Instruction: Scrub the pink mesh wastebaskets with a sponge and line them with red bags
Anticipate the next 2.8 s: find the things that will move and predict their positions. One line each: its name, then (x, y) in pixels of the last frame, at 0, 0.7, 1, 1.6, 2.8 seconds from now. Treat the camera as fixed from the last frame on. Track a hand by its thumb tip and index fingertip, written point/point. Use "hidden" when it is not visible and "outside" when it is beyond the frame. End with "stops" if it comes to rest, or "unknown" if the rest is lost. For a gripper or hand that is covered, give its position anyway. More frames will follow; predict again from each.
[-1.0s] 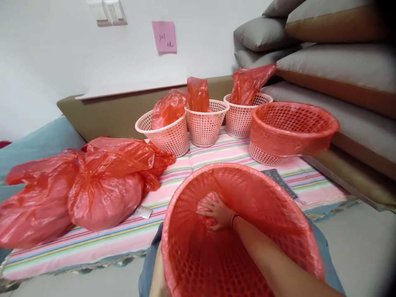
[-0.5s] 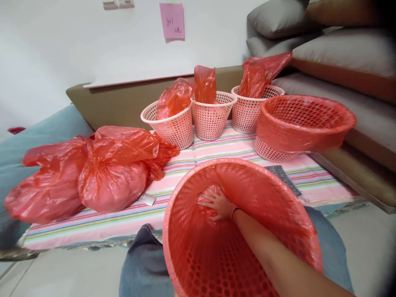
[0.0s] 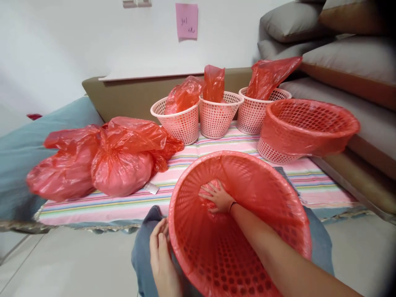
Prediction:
pink mesh wastebasket lined with a red bag: (236, 224) (238, 225) (236, 229) (235, 232) (227, 225)
left hand: (164, 230)/(167, 220) (182, 234)/(177, 219) (173, 240)/(174, 224) (177, 238)/(164, 220) (238, 205)/(231, 193)
right hand: (208, 212)/(198, 195) (206, 214)/(205, 214) (217, 217)/(201, 214) (212, 214)/(207, 215) (286, 196)/(290, 180)

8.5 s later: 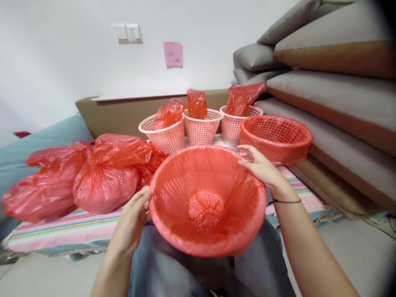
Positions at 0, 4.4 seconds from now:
pink mesh wastebasket lined with a red bag: (207, 202) (212, 170)
right hand: (237, 162)/(235, 149) (211, 198)/(216, 188)

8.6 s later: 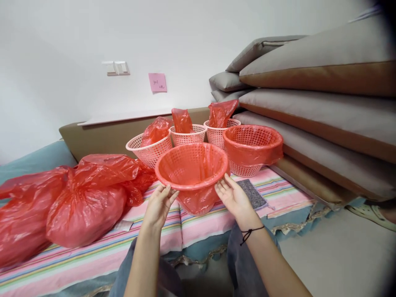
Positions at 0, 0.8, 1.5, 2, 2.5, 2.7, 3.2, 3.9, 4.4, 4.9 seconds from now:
pink mesh wastebasket lined with a red bag: (193, 177) (190, 177) (189, 178) (186, 177) (185, 180) (187, 180) (188, 181) (187, 182) (187, 181) (192, 178)
left hand: (174, 184)/(172, 184) (155, 183)/(152, 184) (175, 190)/(177, 190) (171, 190)/(169, 190) (150, 181)/(151, 176) (152, 185)/(148, 187) (170, 204)/(166, 206) (173, 192)/(169, 194) (173, 191)/(170, 196) (161, 184)/(161, 181)
right hand: (223, 174)/(224, 177) (199, 189)/(202, 193) (211, 182)/(211, 182) (213, 182)/(213, 184) (216, 199)/(219, 198) (208, 208)/(208, 208) (205, 210)/(207, 212) (215, 206)/(218, 206) (213, 184)/(214, 184) (203, 193)/(204, 196)

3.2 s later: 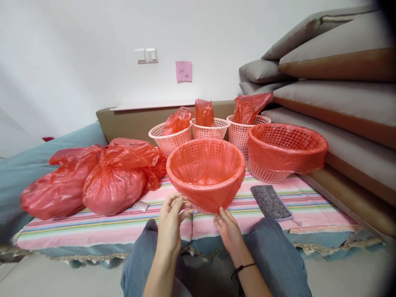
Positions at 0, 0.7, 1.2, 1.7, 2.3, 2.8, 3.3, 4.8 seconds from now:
pink mesh wastebasket lined with a red bag: (206, 174) (205, 175) (205, 174) (211, 172) (213, 173) (213, 173) (212, 173) (217, 175)
left hand: (187, 195)/(182, 196) (190, 183)/(187, 185) (191, 182)/(187, 187) (179, 173)/(179, 170) (209, 183)/(204, 189) (206, 183)/(203, 188) (190, 180)/(190, 183) (205, 183)/(201, 187)
right hand: (219, 207)/(221, 209) (231, 205)/(234, 206) (234, 182)/(235, 183) (222, 190)/(222, 193) (224, 189)/(225, 194) (240, 177)/(239, 186) (229, 189)/(229, 204) (225, 188)/(224, 193)

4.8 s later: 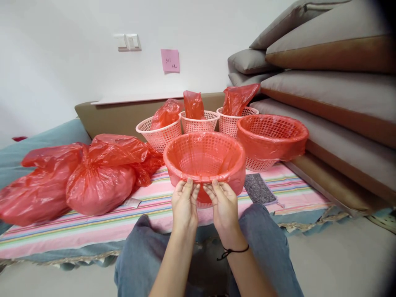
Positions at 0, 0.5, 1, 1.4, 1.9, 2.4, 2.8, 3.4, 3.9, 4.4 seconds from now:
pink mesh wastebasket lined with a red bag: (205, 167) (200, 179) (199, 189) (201, 189) (201, 176) (202, 176) (198, 176) (195, 173) (196, 171) (192, 172)
left hand: (194, 176)/(190, 180) (178, 207)/(174, 200) (180, 230)/(174, 216) (179, 222)/(175, 209) (181, 204)/(178, 204) (200, 197)/(195, 198) (184, 187)/(177, 189) (166, 196)/(162, 196) (193, 186)/(192, 193) (188, 200)/(178, 198)
right hand: (213, 179)/(213, 184) (249, 208)/(245, 207) (251, 213)/(248, 212) (241, 211)/(241, 211) (217, 198)/(219, 203) (214, 196)/(218, 199) (241, 195)/(244, 198) (217, 204)/(224, 200) (208, 199)/(208, 211) (235, 198)/(237, 194)

